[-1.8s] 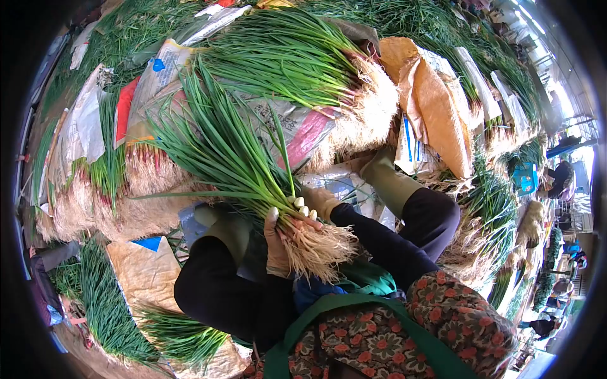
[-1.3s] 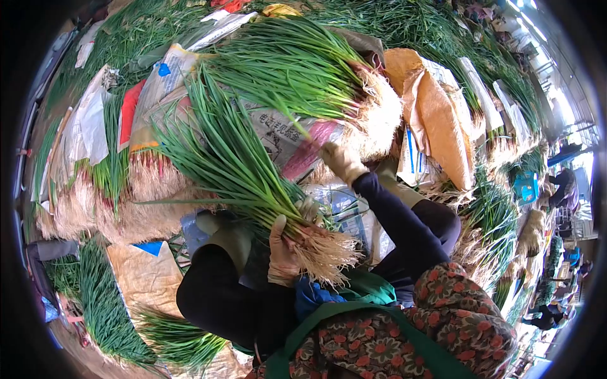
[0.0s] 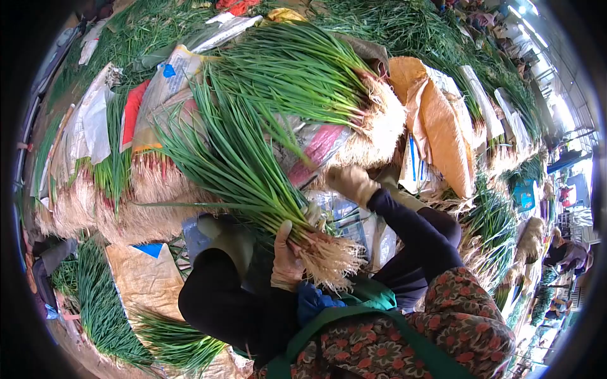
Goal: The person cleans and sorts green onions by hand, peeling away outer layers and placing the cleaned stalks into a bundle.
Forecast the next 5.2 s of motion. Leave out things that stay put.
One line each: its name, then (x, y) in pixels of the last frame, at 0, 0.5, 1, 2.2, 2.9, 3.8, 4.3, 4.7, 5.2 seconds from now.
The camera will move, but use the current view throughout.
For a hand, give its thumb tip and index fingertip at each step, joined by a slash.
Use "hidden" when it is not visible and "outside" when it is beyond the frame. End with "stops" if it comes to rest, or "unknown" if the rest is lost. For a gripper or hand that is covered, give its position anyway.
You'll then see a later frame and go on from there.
large bunch of green onions: (258, 188) (266, 186) (265, 185) (263, 184) (272, 186) (270, 187) (282, 195) (294, 212) (328, 212)
thin green onion stalk: hidden hidden hidden hidden hidden hidden (396, 185) (503, 188) hidden
left hand: (286, 222)/(308, 214) (288, 226)/(309, 220) (285, 227)/(311, 213) (291, 224)/(314, 220) (299, 222)/(316, 221) (301, 222)/(318, 225) (296, 231)/(330, 225) (297, 234)/(319, 221) (327, 229)/(348, 221)
right hand: (332, 177)/(336, 176) (303, 198)/(302, 196) (340, 144)/(341, 126) (318, 183)/(312, 179) (309, 198)/(306, 191) (311, 207)/(308, 201) (410, 181)/(403, 170) (507, 202)/(508, 189) (492, 238)/(498, 218)

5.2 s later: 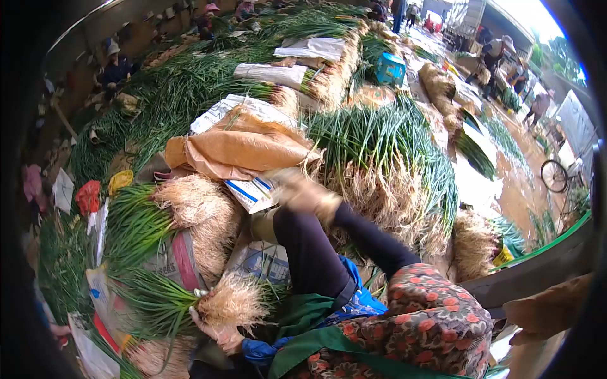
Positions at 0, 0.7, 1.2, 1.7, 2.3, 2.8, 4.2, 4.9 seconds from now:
large bunch of green onions: (182, 301) (140, 326) (125, 368) hidden outside outside stops
left hand: (193, 309)/(199, 294) (138, 341)/(138, 318) outside outside outside outside (195, 317)/(205, 314) (191, 314)/(195, 310)
right hand: (279, 193)/(275, 170) (244, 303)/(238, 310) (172, 330)/(159, 321) (147, 332)/(144, 336) (238, 296)/(240, 297) (172, 228)/(162, 218) (196, 310)/(201, 310) (183, 291)/(184, 286)

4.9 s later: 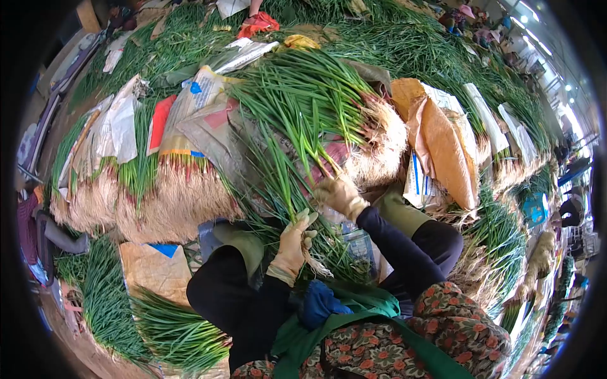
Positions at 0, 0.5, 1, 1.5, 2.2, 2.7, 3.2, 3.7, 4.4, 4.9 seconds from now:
small bunch of green onions: (286, 199) (293, 195) (282, 193) (292, 197) (277, 197) (293, 199) (285, 196) (279, 193) (287, 196) (261, 194)
left hand: (303, 218)/(309, 217) (310, 220)/(313, 221) (302, 215)/(309, 212) (312, 223)/(316, 226) (294, 217)/(296, 212) (311, 224)/(312, 220) (304, 218)/(308, 216) (300, 210)/(308, 207) (299, 211)/(310, 204) (279, 204)/(272, 184)
right hand: (317, 192)/(320, 188) (315, 204)/(316, 200) (324, 189)/(332, 187) (303, 203)/(303, 203) (307, 220)/(314, 217) (308, 205)/(307, 207) (315, 222)/(319, 220) (328, 190)/(332, 185) (322, 217)/(324, 211) (348, 242)/(341, 253)

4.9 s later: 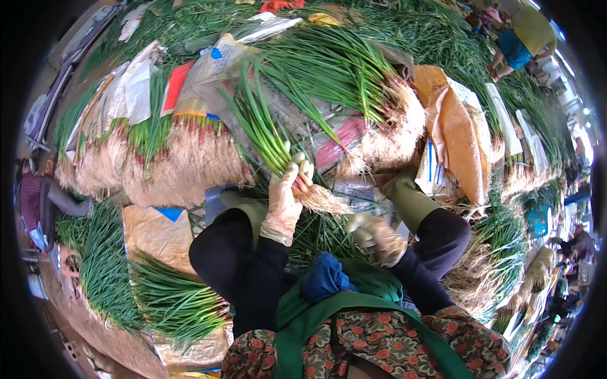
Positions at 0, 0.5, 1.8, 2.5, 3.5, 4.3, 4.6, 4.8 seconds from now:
small bunch of green onions: (277, 156) (224, 164) (119, 191) (115, 188) (171, 242) stops
medium bunch of green onions: hidden hidden hidden hidden hidden (324, 171) (324, 175) (334, 179)
left hand: (295, 167)/(290, 147) (255, 167)/(244, 146) (149, 162)/(147, 146) (151, 161)/(148, 145) (166, 241)/(163, 236) (331, 189)/(340, 186) (328, 194)/(339, 200) (328, 194)/(340, 201)
right hand: (360, 215)/(352, 226) (294, 207)/(284, 199) (196, 172)/(195, 181) (255, 129)/(247, 130) (367, 176)/(369, 176) (351, 191)/(342, 183) (332, 190)/(328, 184) (350, 183)/(350, 179)

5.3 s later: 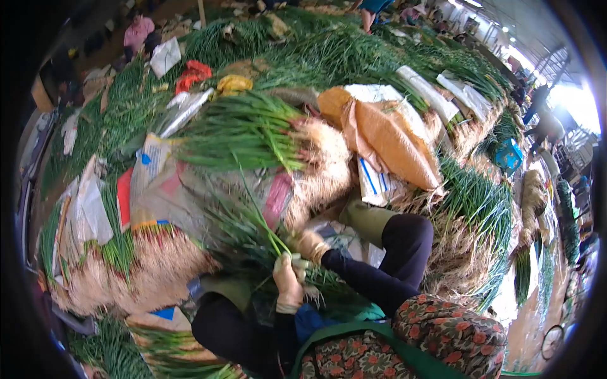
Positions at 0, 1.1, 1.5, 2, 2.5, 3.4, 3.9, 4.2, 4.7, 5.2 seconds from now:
medium bunch of green onions: (273, 239) (248, 236) (235, 236) (244, 237) (254, 239) (248, 244) (260, 243) (255, 242) (249, 240) (263, 241)
single green onion: hidden hidden hidden hidden hidden hidden hidden hidden (273, 169) (267, 220)
left hand: (283, 255)/(294, 257) (267, 248)/(274, 242) (254, 250)/(263, 240) (265, 248)/(272, 240) (281, 248)/(284, 243) (269, 246)/(271, 240) (288, 253)/(290, 248) (282, 254)/(282, 253) (273, 248)/(279, 241) (289, 252)/(290, 248)
right hand: (291, 242)/(294, 240) (319, 232)/(320, 229) (268, 170)/(268, 167) (304, 201)/(302, 192) (290, 248)/(288, 242) (284, 232)/(286, 227) (282, 230)/(278, 236) (299, 258)/(302, 255) (301, 186)/(304, 184) (286, 235)/(285, 233)

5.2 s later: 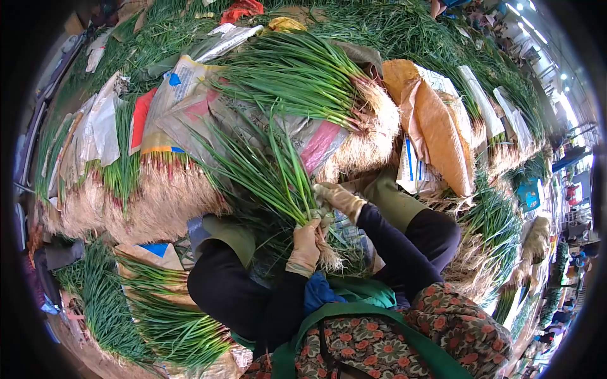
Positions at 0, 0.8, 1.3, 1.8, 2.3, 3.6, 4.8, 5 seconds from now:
medium bunch of green onions: (289, 197) (274, 191) (283, 196) (273, 194) (275, 189) (275, 189) (269, 184) (269, 189)
single green onion: hidden (304, 133) (299, 161) (275, 161) hidden hidden hidden hidden
single green onion: hidden hidden hidden hidden (300, 146) (281, 166) hidden hidden
left hand: (315, 217)/(317, 212) (305, 203)/(311, 198) (313, 213)/(321, 215) (291, 204)/(303, 203) (304, 204)/(312, 202) (304, 208)/(311, 213) (298, 203)/(308, 207) (299, 201)/(306, 205)
right hand: (316, 196)/(314, 194) (334, 168)/(332, 163) (310, 185)/(306, 193) (324, 191)/(317, 187) (326, 191)/(329, 187) (319, 184)/(314, 190) (328, 194)/(325, 183) (351, 117)/(354, 114)

